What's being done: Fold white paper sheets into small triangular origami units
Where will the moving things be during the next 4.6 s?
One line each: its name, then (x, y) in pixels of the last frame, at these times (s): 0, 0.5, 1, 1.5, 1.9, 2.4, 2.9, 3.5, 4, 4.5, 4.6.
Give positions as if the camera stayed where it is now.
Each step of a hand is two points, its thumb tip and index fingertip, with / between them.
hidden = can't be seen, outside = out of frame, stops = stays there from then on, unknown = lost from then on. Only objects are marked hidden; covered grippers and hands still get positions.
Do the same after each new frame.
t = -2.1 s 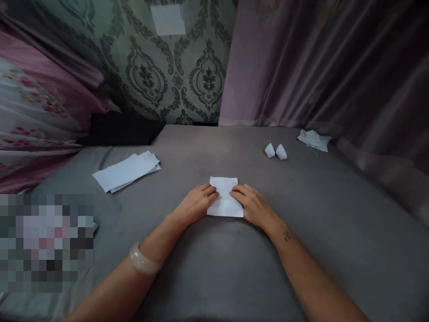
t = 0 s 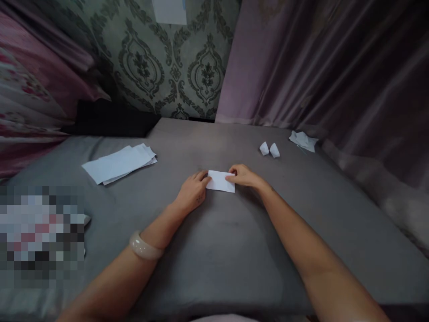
left hand: (203, 186)/(213, 180) (211, 186)/(219, 182) (210, 187)/(217, 184) (218, 178)/(218, 181) (208, 179)/(211, 171) (211, 186)/(220, 183) (210, 185)/(216, 184) (212, 183)/(210, 189) stops
right hand: (227, 179)/(229, 178) (228, 179)/(231, 186) (227, 198)/(232, 189) (232, 181)/(234, 172) (229, 182)/(231, 173) (237, 178)/(232, 174) (225, 188)/(219, 184) (226, 181)/(228, 188) stops

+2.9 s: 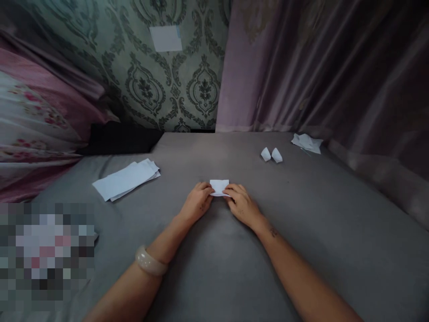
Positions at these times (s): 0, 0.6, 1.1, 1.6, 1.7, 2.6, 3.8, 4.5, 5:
white paper sheet: (220, 188) (220, 191) (220, 192) (219, 193) (219, 193) (219, 192) (219, 187) (215, 187) (211, 189)
left hand: (211, 195)/(217, 193) (214, 193)/(212, 199) (213, 194)/(211, 200) (212, 195)/(211, 201) (213, 195)/(211, 200) (214, 212)/(218, 206) (214, 194)/(216, 193) (208, 191)/(214, 189) (208, 205)/(216, 202)
right hand: (227, 197)/(220, 194) (227, 190)/(230, 197) (225, 190)/(231, 197) (224, 190)/(231, 197) (224, 190)/(230, 198) (222, 210)/(215, 199) (230, 193)/(229, 182) (226, 198)/(218, 199) (224, 202)/(216, 197)

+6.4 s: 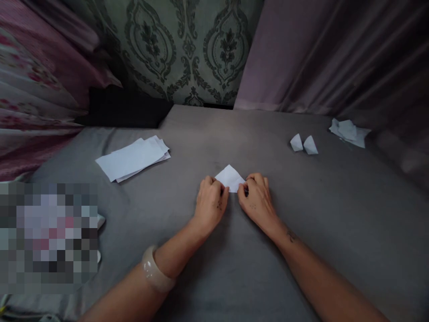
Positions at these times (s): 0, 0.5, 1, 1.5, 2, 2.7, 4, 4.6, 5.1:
left hand: (227, 188)/(225, 191) (227, 187)/(223, 190) (227, 191)/(237, 189) (221, 177)/(219, 172) (221, 187)/(218, 191) (225, 187)/(229, 182) (231, 183)/(230, 184) stops
right hand: (242, 185)/(241, 188) (241, 184)/(241, 186) (256, 187)/(248, 184) (231, 202)/(233, 189) (239, 194)/(234, 191) (245, 186)/(234, 186) (253, 201)/(238, 198) (240, 193)/(242, 197) (240, 193)/(237, 190)

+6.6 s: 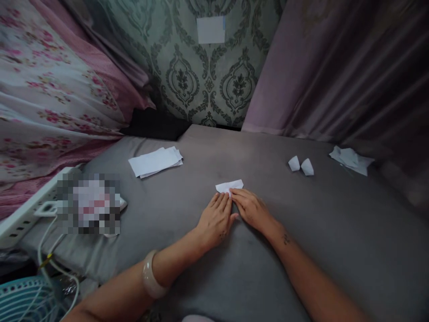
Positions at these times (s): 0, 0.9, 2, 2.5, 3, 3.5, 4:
white paper sheet: (229, 187) (230, 188) (233, 194) (233, 195) stops
left hand: (238, 216)/(233, 200) (219, 187)/(220, 187) (226, 188)/(227, 190) (225, 195)/(230, 197) (229, 191)/(226, 188) (229, 189)/(228, 190) (231, 192)/(231, 194)
right hand: (237, 200)/(227, 196) (233, 196)/(229, 198) (236, 191)/(236, 191) (246, 201)/(237, 199) (241, 195)/(242, 195) (242, 196)/(242, 182) (244, 195)/(240, 196)

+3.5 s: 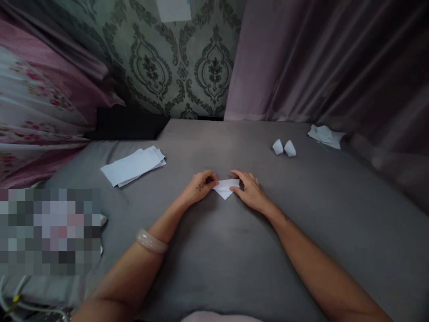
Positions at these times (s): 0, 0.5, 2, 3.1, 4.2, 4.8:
left hand: (218, 182)/(217, 184) (221, 186)/(221, 187) (214, 184)/(212, 188) (214, 186)/(220, 180) (215, 200)/(219, 195) (220, 188)/(215, 195)
right hand: (233, 187)/(230, 173) (234, 186)/(230, 187) (239, 184)/(239, 189) (242, 184)/(241, 185) (226, 200)/(225, 188) (233, 189)/(234, 194)

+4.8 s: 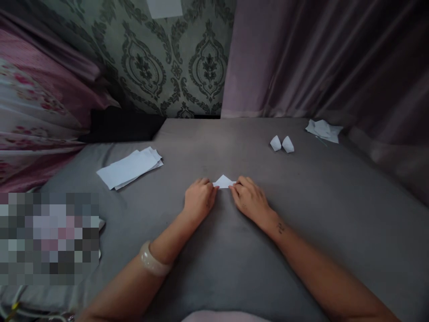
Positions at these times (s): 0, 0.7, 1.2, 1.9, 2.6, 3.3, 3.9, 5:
white paper sheet: (224, 182) (225, 184) (227, 174) (222, 178) (220, 177) (221, 177) (221, 177) (220, 192)
left hand: (218, 187)/(213, 194) (219, 186)/(217, 187) (219, 177)/(218, 171) (219, 177)/(219, 176) (216, 178)/(218, 174) (218, 177)/(220, 173) (219, 178)/(223, 175) (220, 180)/(223, 177)
right hand: (231, 187)/(233, 192) (231, 184)/(229, 180) (227, 185)/(228, 182) (231, 180)/(231, 178) (229, 190)/(216, 177) (227, 187)/(217, 172) (224, 180)/(219, 175) (225, 179)/(220, 180)

